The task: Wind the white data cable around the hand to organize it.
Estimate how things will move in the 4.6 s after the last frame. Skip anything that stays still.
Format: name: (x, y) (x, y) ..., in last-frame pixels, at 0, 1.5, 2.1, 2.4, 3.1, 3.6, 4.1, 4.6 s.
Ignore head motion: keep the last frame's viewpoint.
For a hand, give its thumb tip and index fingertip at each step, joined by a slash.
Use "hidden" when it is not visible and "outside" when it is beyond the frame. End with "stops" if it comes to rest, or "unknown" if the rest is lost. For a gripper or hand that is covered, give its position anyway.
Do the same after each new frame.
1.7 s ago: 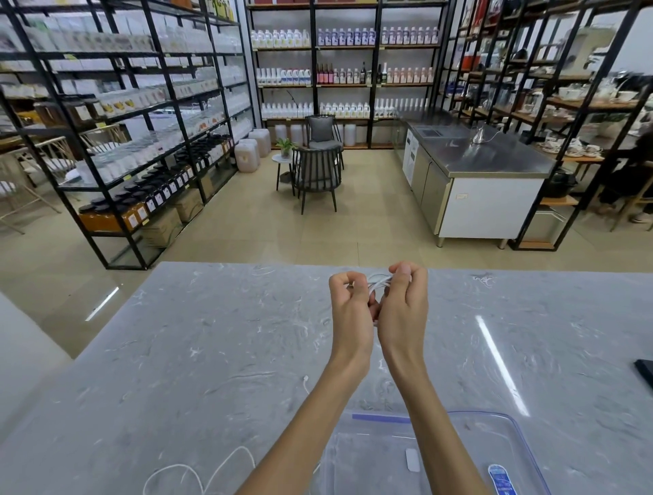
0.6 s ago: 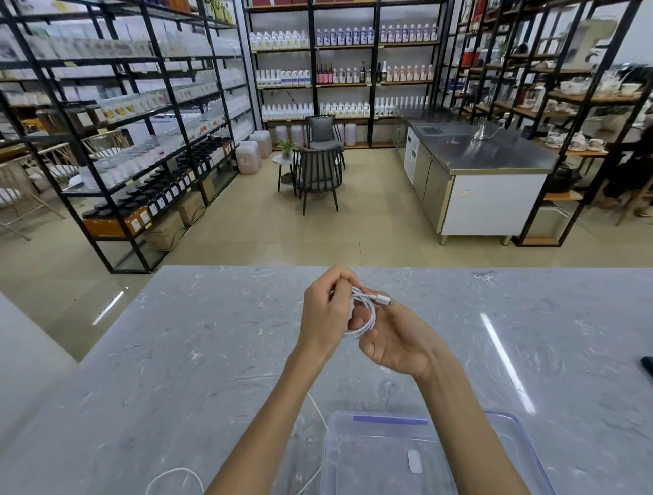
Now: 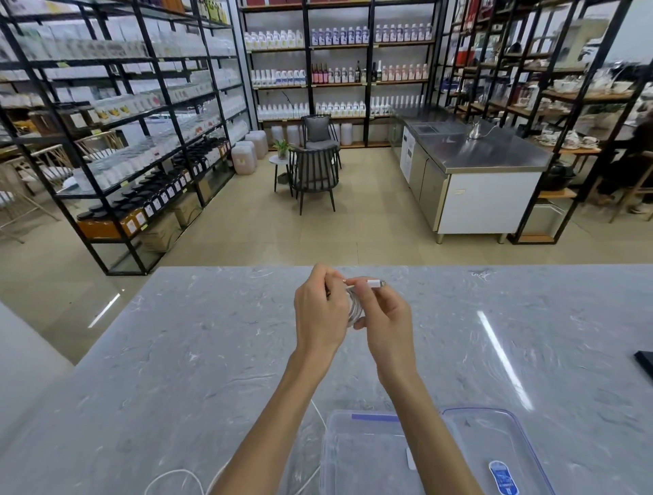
white data cable: (354, 303) (365, 299) (368, 291) (358, 288) (371, 293) (365, 290) (375, 299) (370, 293)
left hand: (329, 276)/(339, 287) (339, 264)/(358, 279) (348, 259)/(368, 267) (329, 256)/(352, 269) (338, 264)/(369, 273) (332, 264)/(359, 268) (343, 275)/(353, 283) (346, 290)/(360, 278)
right hand: (361, 281)/(346, 284) (374, 285)/(375, 282) (375, 277)/(371, 262) (370, 285)/(374, 263) (385, 274)/(375, 265) (381, 268)/(373, 262) (388, 278)/(381, 270) (383, 274)/(379, 263)

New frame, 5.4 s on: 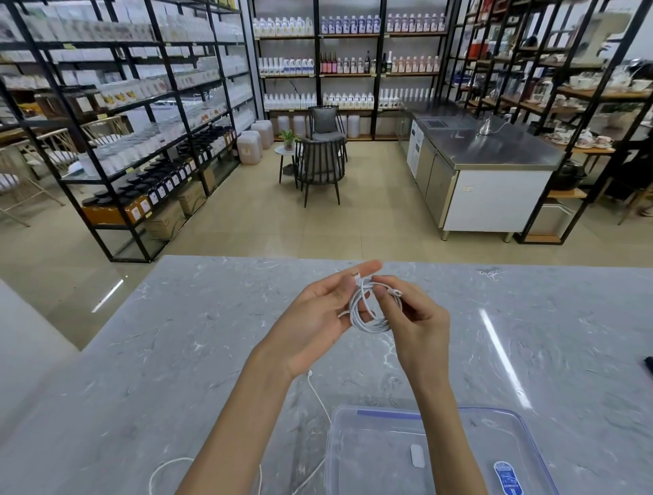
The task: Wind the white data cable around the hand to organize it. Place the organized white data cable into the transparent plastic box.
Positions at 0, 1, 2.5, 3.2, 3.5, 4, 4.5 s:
white data cable: (372, 306) (373, 314) (369, 304) (376, 312) (366, 333) (360, 342) (370, 432)
left hand: (356, 276)/(380, 267) (380, 300)/(375, 295) (354, 287)/(373, 295) (380, 327)/(375, 308) (356, 325)/(344, 300) (351, 344)/(348, 317) (359, 446)/(348, 409)
right hand: (378, 292)/(374, 278) (380, 301)/(374, 288) (380, 284)/(374, 270) (384, 292)/(379, 282) (368, 317)/(361, 306) (372, 322)/(365, 318) (378, 427)/(366, 419)

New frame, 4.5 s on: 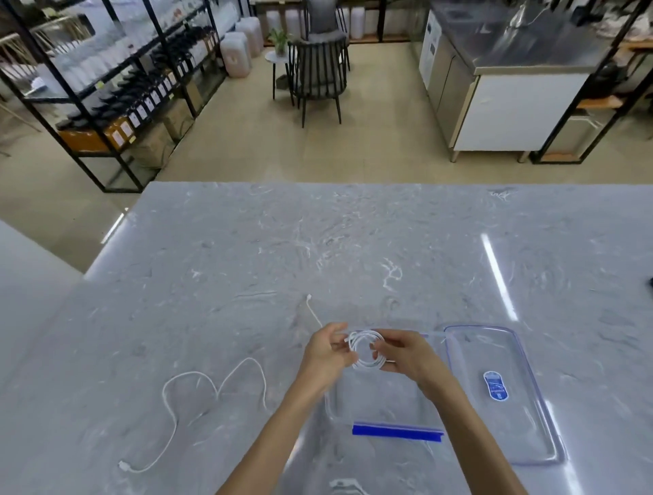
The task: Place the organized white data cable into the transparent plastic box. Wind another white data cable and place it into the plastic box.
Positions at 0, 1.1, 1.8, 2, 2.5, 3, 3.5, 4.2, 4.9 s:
white data cable: (366, 349) (356, 357) (354, 357) (354, 357) (354, 357) hidden hidden hidden hidden
off-white data cable: (248, 359) (248, 359) (248, 359) (248, 359) (235, 362) (174, 148) (235, 4) (291, 75) (278, 90)
left hand: (356, 362)/(346, 329) (333, 368)/(327, 344) (168, 400)/(167, 385) (139, 442)/(126, 425) (109, 430)/(108, 430) (58, 61)/(64, 20) outside/(202, 16) (214, 24)/(288, 62) (181, 13)/(277, 64)
right hand: (375, 345)/(364, 338) (379, 353)/(368, 357) (271, 329)/(267, 334) (170, 385)/(171, 386) (155, 404)/(159, 397) (116, 122)/(118, 142) outside outside outside

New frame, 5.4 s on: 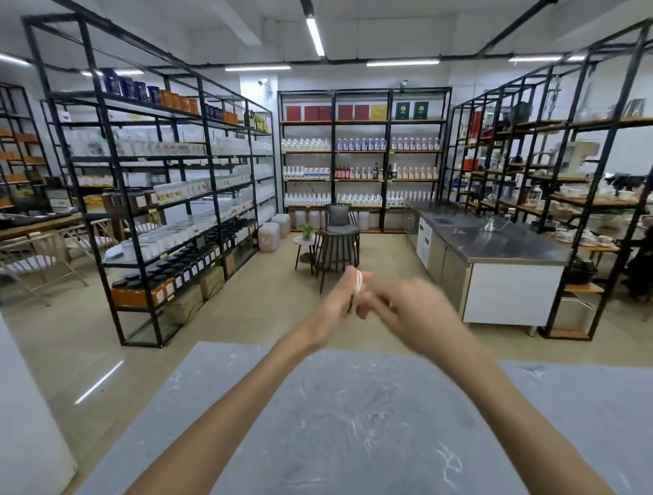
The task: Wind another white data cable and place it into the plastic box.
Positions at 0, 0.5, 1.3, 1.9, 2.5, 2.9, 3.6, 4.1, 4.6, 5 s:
off-white data cable: (358, 286) (329, 258) (353, 309) (362, 313) (368, 328) (366, 326) (350, 342) (369, 335) (382, 329) (387, 323)
left hand: (349, 269)/(375, 293) (299, 224)/(342, 236) (356, 297)/(365, 313) (349, 305)/(363, 304) (344, 303)/(342, 305) (350, 312)/(353, 304) (343, 334)/(358, 333) (351, 340)/(368, 330) (365, 338)/(376, 332) (361, 346)/(379, 339)
right hand: (354, 296)/(367, 310) (340, 322)/(330, 334) (368, 301)/(353, 290) (375, 300)/(364, 289) (381, 316)/(375, 319) (377, 311)/(370, 306) (355, 327)/(345, 314) (366, 317)/(348, 307) (393, 314)/(380, 303) (406, 311)/(398, 292)

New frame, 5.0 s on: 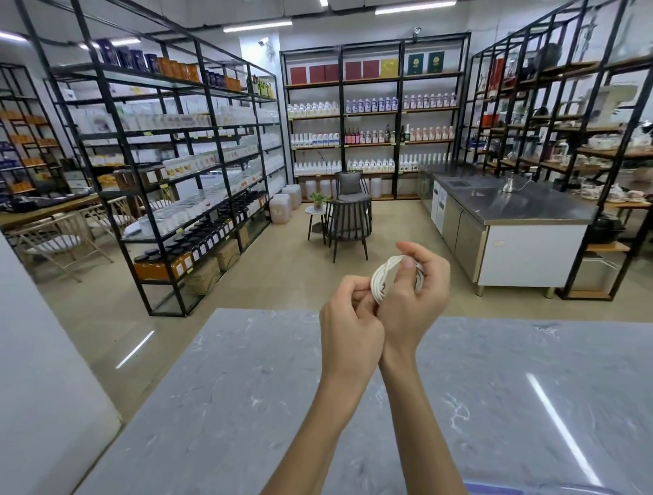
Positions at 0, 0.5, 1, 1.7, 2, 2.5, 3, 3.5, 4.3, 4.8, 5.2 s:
off-white data cable: (393, 280) (381, 290) (378, 304) (382, 306) (377, 312) (365, 319) (372, 313) (384, 310) (348, 286) (398, 372) outside
left hand: (365, 300)/(381, 292) (356, 312)/(364, 320) (366, 288)/(361, 319) (365, 277)/(370, 313) (356, 277)/(371, 311) (355, 291)/(350, 318) (352, 288)/(371, 304) (364, 292)/(380, 310) (330, 274)/(346, 258) (385, 361)/(395, 341) (439, 486)/(435, 469)
right hand: (409, 264)/(401, 245) (404, 270)/(395, 248) (402, 263)/(407, 264) (404, 278)/(408, 284) (384, 286)/(381, 286) (372, 328)/(360, 318) (375, 300)/(373, 282) (409, 283)/(403, 280) (377, 281)/(388, 270) (415, 361)/(411, 350) outside/(464, 493)

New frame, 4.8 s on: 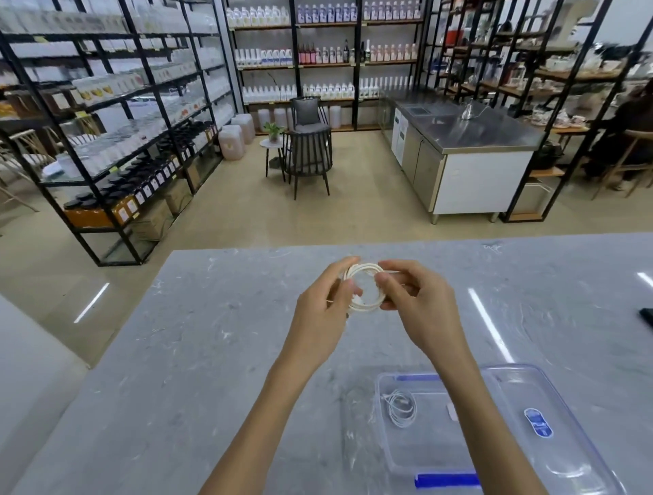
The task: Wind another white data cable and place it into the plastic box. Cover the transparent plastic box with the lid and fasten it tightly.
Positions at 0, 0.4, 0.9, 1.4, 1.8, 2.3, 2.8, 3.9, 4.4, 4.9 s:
off-white data cable: (365, 287) (418, 387) (444, 407) (433, 409) (432, 408) (436, 411) stops
clear plastic lid with blue label: (538, 423) (538, 423) (538, 423) (538, 423) (538, 423) (540, 422) (543, 414) (444, 413) (444, 416) (443, 421)
left hand: (352, 278)/(362, 258) (400, 379)/(397, 366) (381, 427)/(372, 399) (377, 429)/(370, 398) (378, 427)/(372, 399) (469, 345)/(470, 337) (506, 359)/(495, 356) (389, 421)/(390, 435) (395, 423)/(382, 412) (393, 428)/(376, 415)
right hand: (381, 275)/(377, 266) (430, 384)/(421, 380) (456, 411)/(450, 411) (446, 415)/(444, 417) (448, 414)/(442, 417) (590, 438)/(589, 433) (586, 464)/(628, 457) (522, 425)/(519, 390) (518, 424)/(514, 393) (517, 431)/(519, 403)

